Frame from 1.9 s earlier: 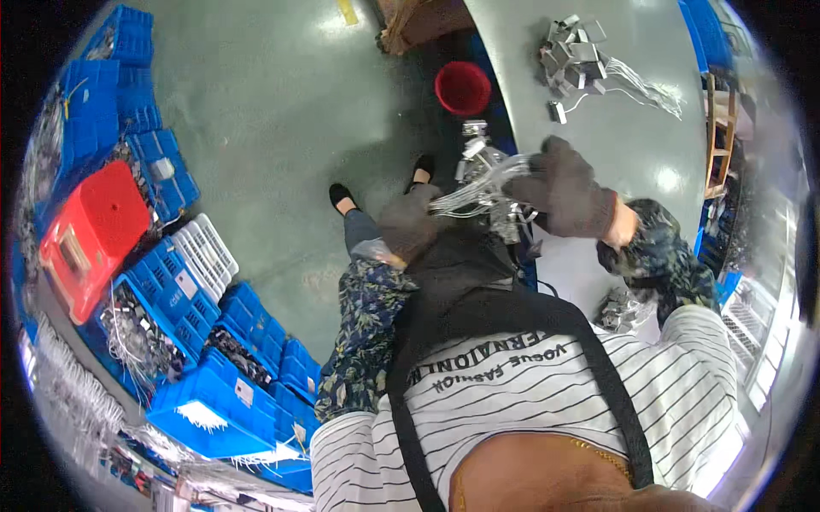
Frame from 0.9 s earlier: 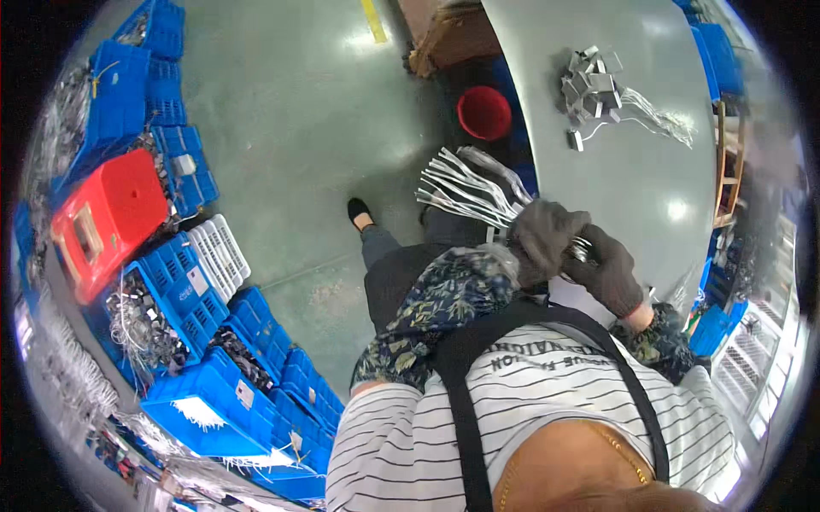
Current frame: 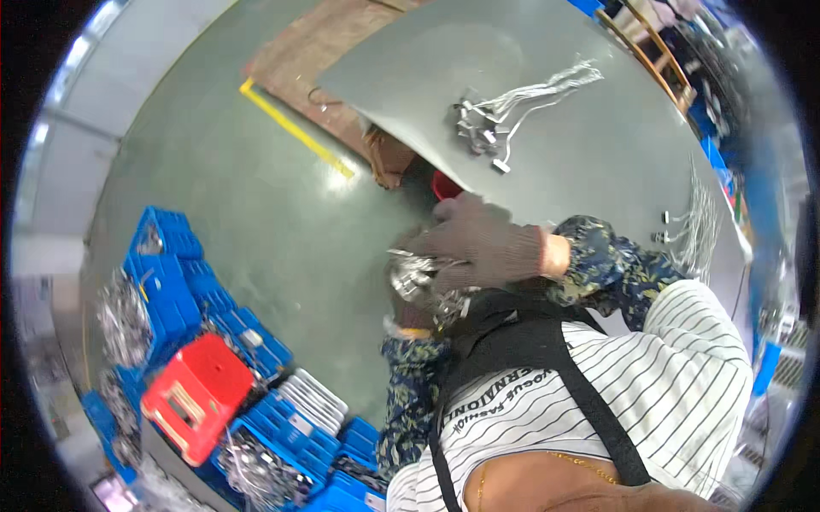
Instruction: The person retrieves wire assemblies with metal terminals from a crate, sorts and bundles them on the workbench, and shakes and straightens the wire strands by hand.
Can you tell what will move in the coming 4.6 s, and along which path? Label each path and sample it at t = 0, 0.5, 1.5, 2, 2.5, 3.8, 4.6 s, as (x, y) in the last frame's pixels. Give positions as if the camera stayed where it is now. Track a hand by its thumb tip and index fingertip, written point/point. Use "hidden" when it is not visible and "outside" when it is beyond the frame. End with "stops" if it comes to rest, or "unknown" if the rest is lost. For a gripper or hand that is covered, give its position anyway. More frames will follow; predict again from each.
bundle of white wires with metal terminals: (418, 275) (424, 312) (333, 327) (343, 338) (345, 374) (330, 333) (435, 286)
left hand: (432, 249)/(431, 227) (434, 296)/(427, 283) (369, 313)/(360, 311) (354, 306)/(354, 298) (343, 383)/(338, 376) (352, 333)/(352, 322) (439, 353)/(430, 338)
right hand: (439, 280)/(409, 235) (444, 318)/(430, 310) (353, 340)/(342, 331) (334, 350)/(323, 343) (431, 337)/(422, 328) (364, 360)/(374, 358) (430, 264)/(400, 270)

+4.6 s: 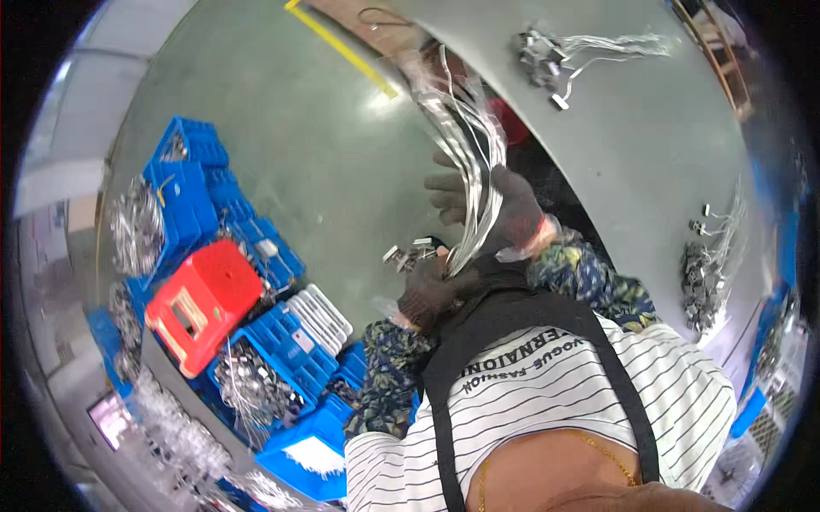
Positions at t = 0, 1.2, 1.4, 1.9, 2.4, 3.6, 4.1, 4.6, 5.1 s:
bundle of white wires with metal terminals: (477, 205) (632, 214) (643, 209) (574, 185) (585, 187) (578, 3) (605, 50) (629, 35) outside
smaller bundle of white wires with metal terminals: (570, 49) (570, 49) (570, 49) (570, 49) (570, 49) (570, 49) (597, 51) (626, 38) outside
left hand: (466, 279)/(459, 262) (574, 193)/(574, 200) (549, 210)/(548, 219) (489, 257)/(498, 261) (462, 185)/(464, 181) (545, 31)/(547, 18) (576, 61)/(568, 46) (641, 53)/(627, 36) (540, 54)/(543, 42)
right hand: (479, 177)/(444, 180) (746, 246)/(736, 158) (729, 243)/(733, 207) (620, 129)/(630, 131) (655, 166)/(648, 174) (631, 57)/(614, 54) (589, 43)/(571, 36) (545, 28)/(544, 26) (487, 55)/(487, 43)

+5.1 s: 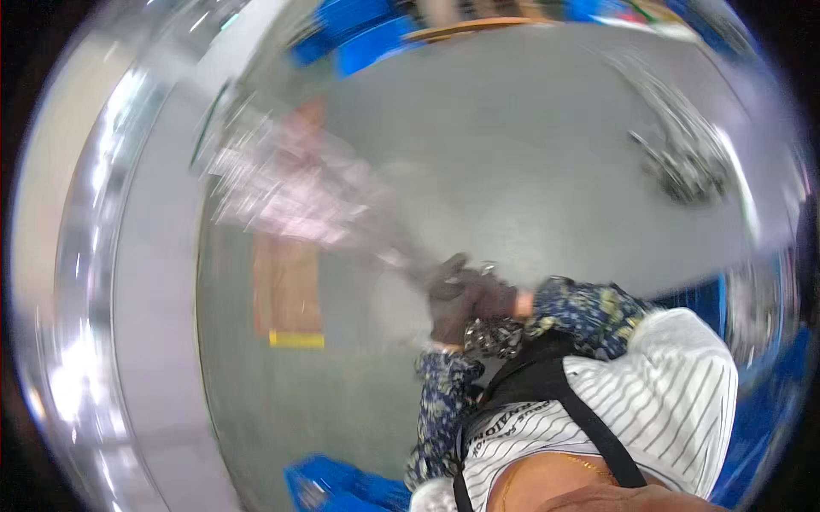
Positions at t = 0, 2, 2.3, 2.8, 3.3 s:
bundle of white wires with metal terminals: (404, 262) (461, 291) (475, 300) (447, 277) (470, 296)
smaller bundle of white wires with metal terminals: (404, 262) (467, 289) (491, 292) (458, 271) (476, 294)
left hand: (481, 283)/(468, 264) (474, 314)/(486, 316) (465, 297)/(471, 293) (472, 316)/(478, 309) (483, 324)/(487, 320)
right hand: (455, 305)/(444, 296) (502, 363)/(502, 348) (466, 322)/(469, 298) (468, 349)/(468, 333) (486, 373)/(487, 369)

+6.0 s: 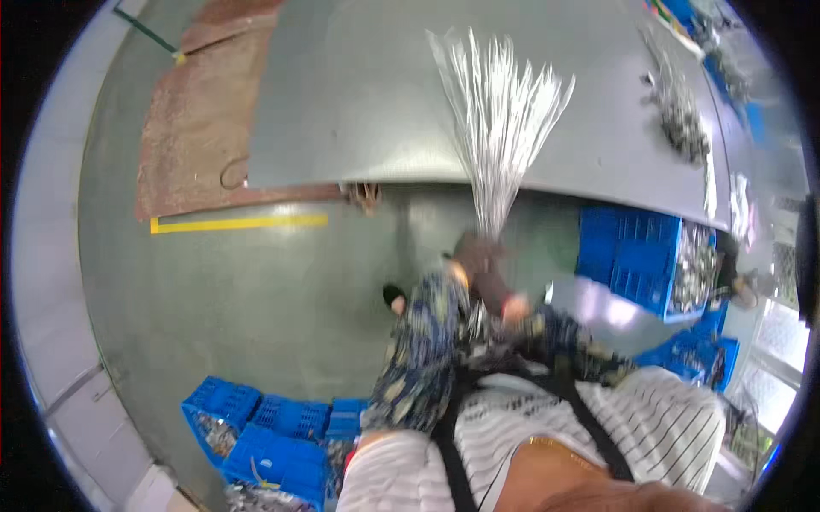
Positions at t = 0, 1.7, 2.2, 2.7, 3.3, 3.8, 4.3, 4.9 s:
bundle of white wires with metal terminals: (492, 205) (501, 204) (512, 191) (654, 264) (597, 236) (685, 250) (604, 171) (645, 196)
smaller bundle of white wires with metal terminals: (492, 205) (501, 204) (512, 191) (654, 264) (597, 236) (685, 250) (604, 171) (645, 196)
left hand: (512, 243)/(506, 235) (518, 235)/(520, 238) (536, 241)/(533, 233) (662, 262)/(667, 248) (575, 241)/(575, 223) (672, 256)/(663, 251) (635, 210)/(631, 197) (645, 270)/(640, 246)
right hand: (478, 282)/(482, 255) (487, 276)/(488, 262) (486, 267)/(486, 253) (544, 263)/(545, 224) (506, 268)/(514, 239) (550, 240)/(550, 205) (532, 257)/(527, 227) (536, 254)/(529, 233)

